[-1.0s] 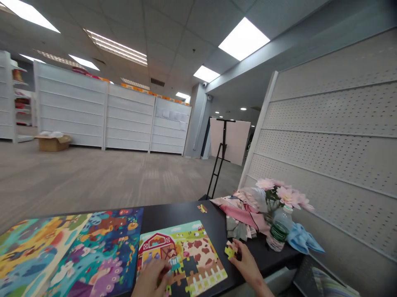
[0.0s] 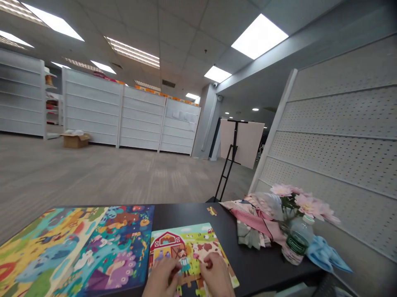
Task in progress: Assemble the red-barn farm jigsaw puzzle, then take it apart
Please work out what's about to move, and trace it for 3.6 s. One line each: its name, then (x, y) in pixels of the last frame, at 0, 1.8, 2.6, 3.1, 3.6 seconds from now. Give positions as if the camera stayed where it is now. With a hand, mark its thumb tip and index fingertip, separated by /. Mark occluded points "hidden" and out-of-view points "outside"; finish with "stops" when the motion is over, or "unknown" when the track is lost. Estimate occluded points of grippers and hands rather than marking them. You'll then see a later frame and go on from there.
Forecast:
yellow-brown jigsaw piece: (212, 210) (206, 217) (198, 253) (190, 286) (191, 283)
left hand: (175, 274)/(180, 273) (172, 273)/(180, 270) (179, 276)/(181, 275) (181, 287)/(183, 276) (181, 292)/(185, 278)
right hand: (205, 263)/(206, 267) (208, 219)/(210, 213) unknown

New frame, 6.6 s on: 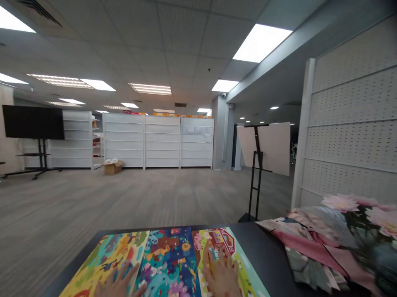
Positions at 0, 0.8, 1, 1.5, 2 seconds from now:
red-barn farm jigsaw puzzle: (225, 262) (227, 256) (240, 257) (243, 280) (251, 293)
yellow safari animal puzzle: hidden (117, 262) (110, 270) outside outside
right hand: (207, 270)/(210, 252) (204, 266)/(208, 247) (218, 270)/(221, 251) (202, 282)/(210, 259) (209, 288)/(214, 267)

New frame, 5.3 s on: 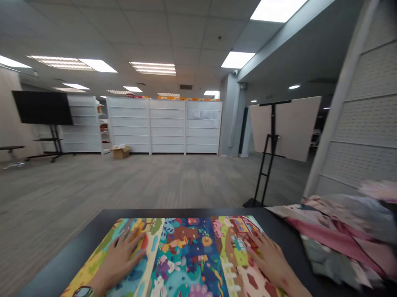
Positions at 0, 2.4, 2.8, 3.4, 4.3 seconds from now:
red-barn farm jigsaw puzzle: (249, 254) (268, 283) (261, 279) (253, 260) (258, 263)
white-fence jigsaw section: hidden outside outside (201, 277) (201, 287)
left hand: (144, 249)/(146, 232) outside outside outside/(225, 290) outside
right hand: (250, 249)/(250, 236) outside/(275, 293) outside (275, 270)/(268, 271) unknown

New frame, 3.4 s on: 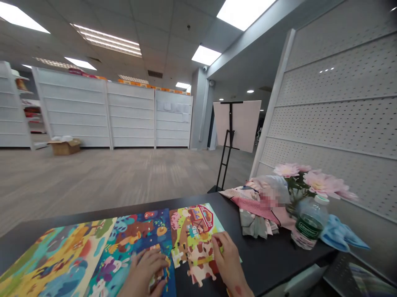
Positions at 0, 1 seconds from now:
white-fence jigsaw section: (149, 264) (146, 273)
left hand: (161, 281)/(170, 267) (201, 273)/(204, 271)

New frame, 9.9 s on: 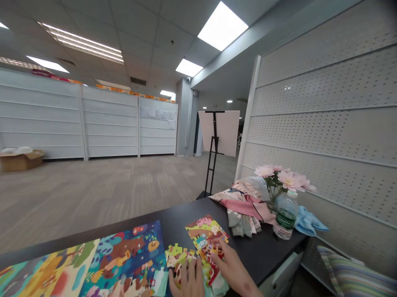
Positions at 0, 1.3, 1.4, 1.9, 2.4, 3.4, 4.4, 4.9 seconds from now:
red-barn farm jigsaw puzzle: (208, 239) (206, 237) (205, 234) (210, 231) stops
bunch of loose farm jigsaw pieces: (186, 264) (179, 260) (181, 259) (181, 261) (187, 250) (184, 233) (167, 236) (188, 241)
left hand: (197, 271)/(199, 256) (185, 272)/(189, 247) (181, 277)/(183, 245) (184, 293)/(181, 236) (192, 282)/(181, 227) (182, 225)/(184, 221) (165, 224)/(162, 217) (185, 250)/(186, 229)
right hand: (213, 252)/(209, 245) (213, 232)/(213, 231) (210, 230)/(210, 229) (183, 247)/(179, 241) (185, 239)/(183, 233) (185, 225)/(186, 218) (189, 282)/(187, 274) (195, 250)/(191, 223)

